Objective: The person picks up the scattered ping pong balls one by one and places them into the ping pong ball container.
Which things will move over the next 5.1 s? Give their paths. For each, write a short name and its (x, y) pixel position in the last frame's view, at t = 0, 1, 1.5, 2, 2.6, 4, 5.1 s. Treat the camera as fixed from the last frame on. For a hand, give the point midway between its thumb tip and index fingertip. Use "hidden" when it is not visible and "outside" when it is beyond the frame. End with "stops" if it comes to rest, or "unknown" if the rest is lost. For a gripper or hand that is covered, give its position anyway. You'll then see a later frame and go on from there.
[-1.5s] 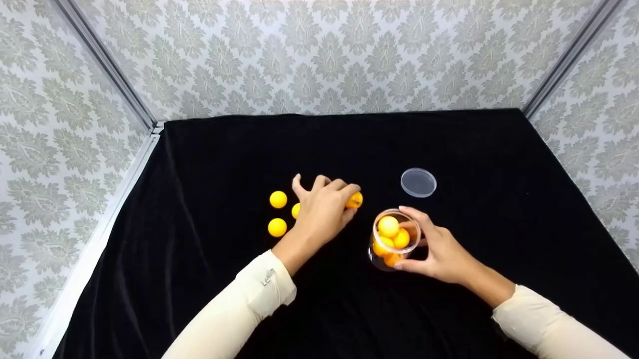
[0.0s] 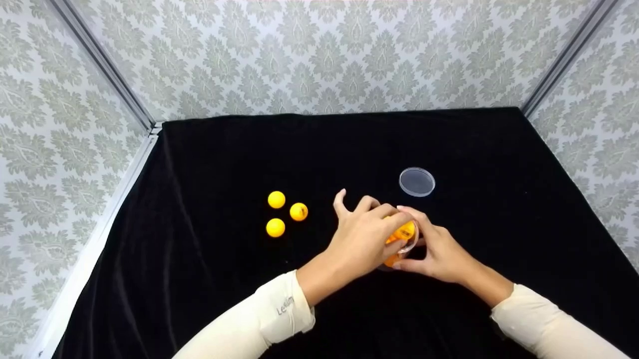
orange ping pong ball: (299, 211) (299, 211) (299, 211) (299, 212) (300, 212) (307, 210) (381, 212)
left hand: (400, 228) (392, 222) (362, 205) (327, 202) (306, 207) (306, 207) (379, 209)

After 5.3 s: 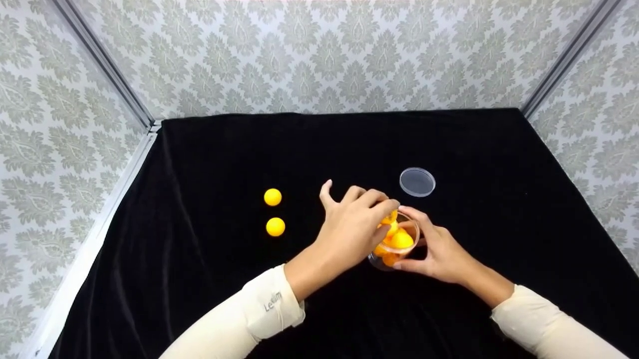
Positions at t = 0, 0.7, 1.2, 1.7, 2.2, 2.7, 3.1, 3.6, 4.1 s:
orange ping pong ball: (387, 216) (392, 232) stops
orange ping pong ball: (275, 226) (275, 226) (275, 226) (275, 226) (276, 227) (277, 227) (278, 227) (278, 227) (290, 223)
left hand: (387, 213) (388, 218) (379, 216) (354, 208) (316, 201) (291, 215) (281, 221) (274, 224) (287, 219)

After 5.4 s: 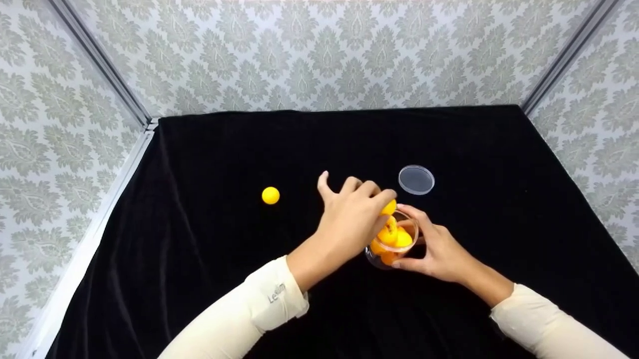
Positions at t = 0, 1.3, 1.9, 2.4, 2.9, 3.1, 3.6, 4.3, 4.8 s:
orange ping pong ball: (387, 205) (408, 224) stops
orange ping pong ball: (271, 195) (271, 195) hidden hidden (271, 193) (272, 195) (271, 194) (333, 193) (376, 206)
left hand: (384, 203) (382, 209) (317, 186) (281, 177) (273, 183) (271, 188) (271, 190) (333, 189) (377, 202)

